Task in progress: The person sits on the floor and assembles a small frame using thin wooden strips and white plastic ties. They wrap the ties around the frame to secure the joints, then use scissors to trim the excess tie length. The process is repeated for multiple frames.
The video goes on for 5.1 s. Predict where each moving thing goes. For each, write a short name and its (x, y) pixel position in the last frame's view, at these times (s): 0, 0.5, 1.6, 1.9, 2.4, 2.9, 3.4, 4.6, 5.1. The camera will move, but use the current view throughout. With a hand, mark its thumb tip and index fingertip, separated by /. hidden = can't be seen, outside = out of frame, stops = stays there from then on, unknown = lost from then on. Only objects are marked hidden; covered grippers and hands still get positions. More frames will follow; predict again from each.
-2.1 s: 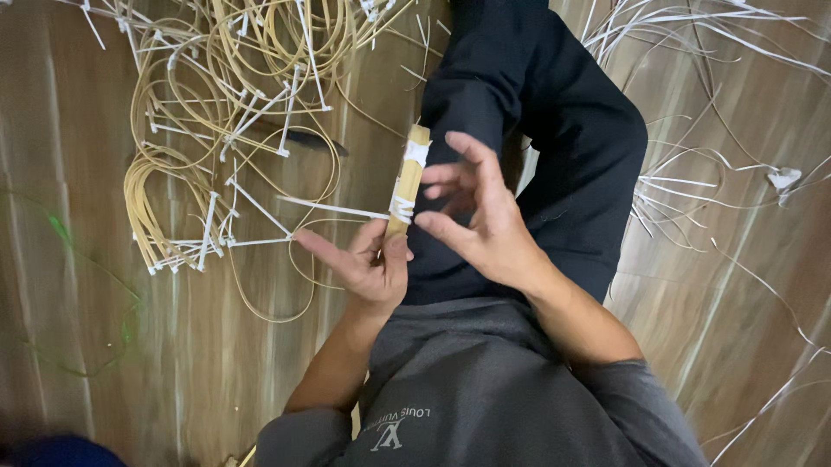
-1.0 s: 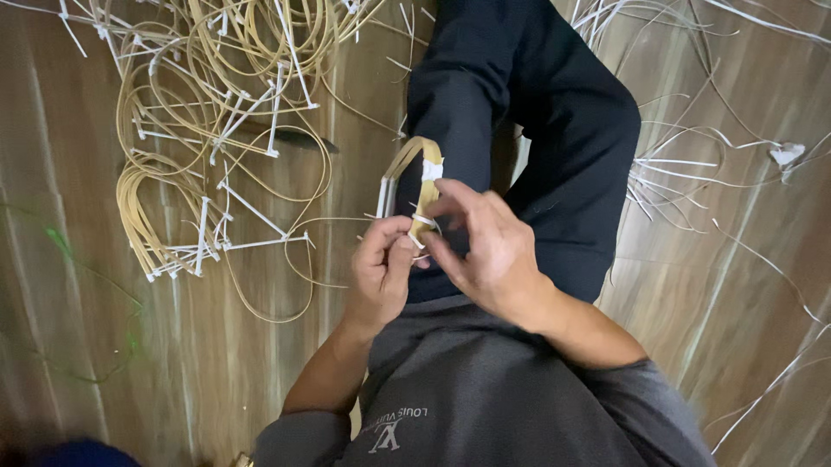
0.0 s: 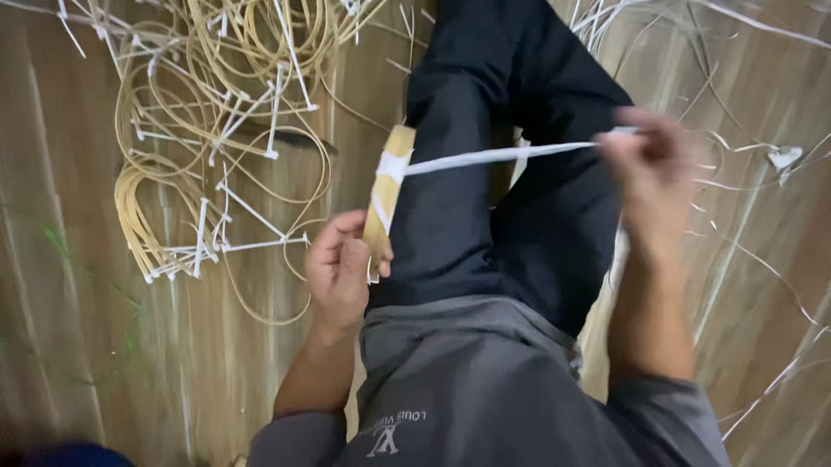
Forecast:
arched wooden strip frame with white bindings: (388, 192) (423, 168) (407, 88) (400, 96) (408, 101) (437, 56) (459, 135) (510, 166) (496, 179)
white plastic tie: (493, 156) (701, 151) hidden hidden (392, 216) (435, 241) (473, 274) (519, 295) (508, 295)
left hand: (363, 238)/(376, 217) (391, 232)/(398, 234) (359, 109)/(389, 126) (362, 74)/(390, 90) (370, 43)/(400, 62) (395, 118)/(410, 147) (447, 203)/(434, 204) (442, 230)/(434, 223) (430, 232)/(428, 233)
right hand: (611, 147)/(628, 128) (696, 222)/(706, 205) (424, 223)/(428, 216) (417, 218)/(424, 214) (423, 211)/(432, 209) (425, 214)/(430, 208) (473, 236)/(513, 200) (538, 230)/(543, 168) (504, 228)/(500, 195)

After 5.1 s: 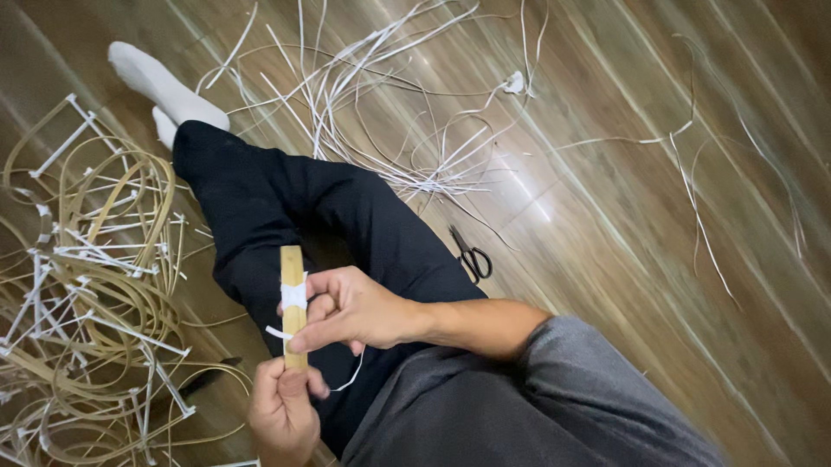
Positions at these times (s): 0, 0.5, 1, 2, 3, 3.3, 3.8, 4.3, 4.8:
arched wooden strip frame with white bindings: (293, 305) (259, 306) (239, 316) (243, 317) (259, 314) (256, 310) (353, 310) (295, 302) (257, 277)
white plastic tie: (353, 374) (331, 372) (272, 377) (267, 376) (263, 377) (252, 380) (276, 361) (229, 352) (122, 439)
left hand: (293, 372)/(303, 368) (263, 381)/(274, 375) (256, 378)/(261, 381) (243, 384)/(259, 381) (256, 382)/(271, 386) (239, 388)/(260, 392) (300, 378)/(322, 397) (264, 366)/(284, 356) (300, 337)/(291, 341)
right hand: (296, 344)/(290, 320) (289, 356)/(278, 328) (290, 382)/(280, 356) (284, 368)/(301, 362) (279, 367)/(292, 358) (274, 368)/(292, 359) (257, 347)/(263, 344) (242, 348)/(232, 332) (243, 412)/(219, 413)

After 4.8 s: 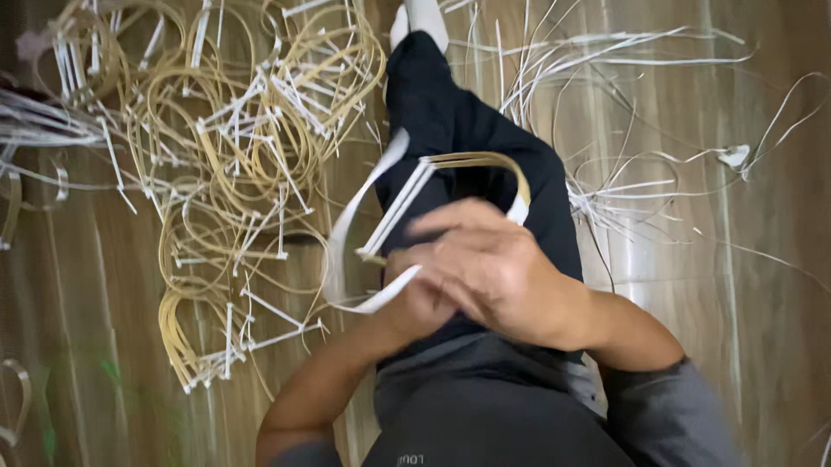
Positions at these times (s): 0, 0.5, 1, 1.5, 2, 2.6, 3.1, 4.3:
arched wooden strip frame with white bindings: (461, 195) (418, 183) (414, 183) (403, 179) (472, 236) (408, 193) (376, 186) (414, 183)
white plastic tie: (340, 246) (379, 314) (375, 325) (443, 234) (467, 303) (430, 227) (340, 318) (359, 283)
left hand: (463, 263)/(451, 262) (388, 229)/(394, 240) (386, 232)/(387, 245) (375, 234)/(377, 245) (421, 276)/(429, 287) (395, 242)/(407, 245) (411, 242)/(415, 232) (391, 245)/(394, 257)
right hand: (420, 287)/(413, 275) (418, 285)/(409, 272) (422, 286)/(417, 277) (478, 277)/(473, 216) (430, 252)/(428, 249) (449, 244)/(451, 210) (435, 223)/(417, 182) (420, 283)/(418, 275)

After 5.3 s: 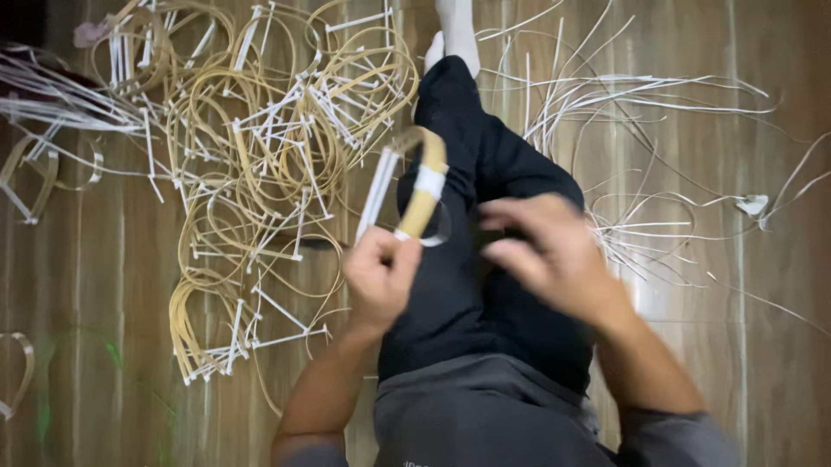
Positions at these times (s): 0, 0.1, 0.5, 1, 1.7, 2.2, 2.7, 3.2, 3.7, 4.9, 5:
arched wooden strip frame with white bindings: (409, 184) (428, 195) (512, 247) (458, 212) (439, 190) (385, 191) (495, 234) (480, 220) (414, 185) (439, 223) (438, 221)
white plastic tie: (439, 236) (444, 252) (454, 257) (420, 251) (420, 304) (447, 232) (455, 258) (418, 239) (465, 317) (416, 256) (409, 260)
left hand: (407, 240)/(396, 253) (430, 248)/(413, 260) (458, 287)/(456, 296) (449, 265)/(454, 260) (422, 244)/(421, 251) (365, 226)/(367, 247) (448, 282)/(449, 290) (451, 267)/(456, 268) (452, 248)/(450, 243) (382, 248)/(390, 246) (394, 260)/(396, 253)
right hand: (498, 252)/(498, 217) (458, 264)/(458, 238) (453, 244)/(453, 235) (461, 258)/(459, 231) (456, 269)/(443, 256) (498, 262)/(499, 231) (460, 249)/(454, 241) (457, 246)/(454, 224) (464, 281)/(452, 265) (427, 262)/(421, 251) (421, 256)/(416, 249)

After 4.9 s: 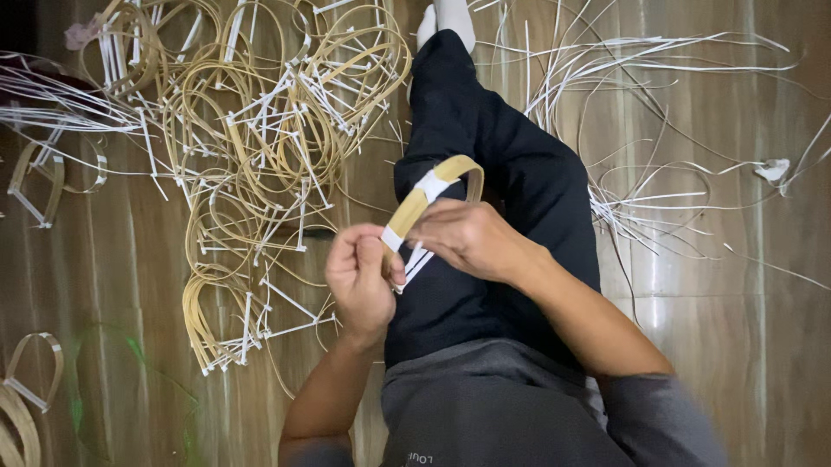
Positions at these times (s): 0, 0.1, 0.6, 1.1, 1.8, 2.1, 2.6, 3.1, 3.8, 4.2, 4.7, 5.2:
arched wooden strip frame with white bindings: (431, 208) (430, 206) (320, 191) (376, 335) (392, 361) (398, 369) (399, 373) (391, 375) (385, 376) (383, 371) stops
white plastic tie: (409, 244) (402, 247) (235, 223) (484, 273) (473, 309) (445, 336) (403, 295) (410, 288) (410, 285) stops
left hand: (373, 237)/(381, 235) (387, 249)/(388, 242) (216, 245)/(231, 250) (413, 256)/(417, 244) (412, 288)/(403, 274) (422, 307)/(416, 295) (395, 310)/(390, 303) (416, 303)/(412, 301) (410, 293)/(405, 278) (406, 291)/(402, 276) (411, 288)/(405, 267) (412, 289)/(406, 260)
right hand: (421, 249)/(414, 238) (414, 243)/(409, 236) (445, 328)/(433, 291) (442, 241)/(426, 222) (423, 280)/(411, 278) (418, 281)/(408, 280) stops

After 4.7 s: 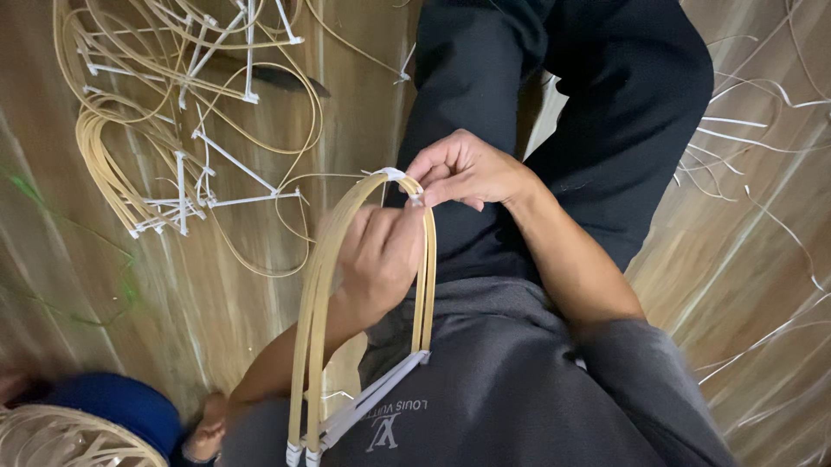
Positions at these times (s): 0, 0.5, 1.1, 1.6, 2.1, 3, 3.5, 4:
arched wooden strip frame with white bindings: (362, 301) (357, 298) (359, 300) (361, 300) (374, 303) (354, 313) (357, 307) (367, 322)
white plastic tie: (414, 201) (408, 195) (397, 218) (407, 213) (337, 198) (299, 198) (265, 162) (268, 167)
left hand: (419, 215)/(421, 193) (418, 213)/(423, 180) (421, 213)/(406, 185) (352, 181)/(346, 180) (248, 168)/(269, 172) (241, 138)/(237, 148) (326, 225)/(329, 199) (385, 214)/(396, 211)
right hand: (423, 198)/(406, 187) (419, 199)/(403, 188) (421, 200)/(401, 187) (413, 199)/(392, 189) (392, 214)/(374, 193) (380, 222)/(348, 191) (365, 227)/(350, 180) (368, 211)/(355, 184)

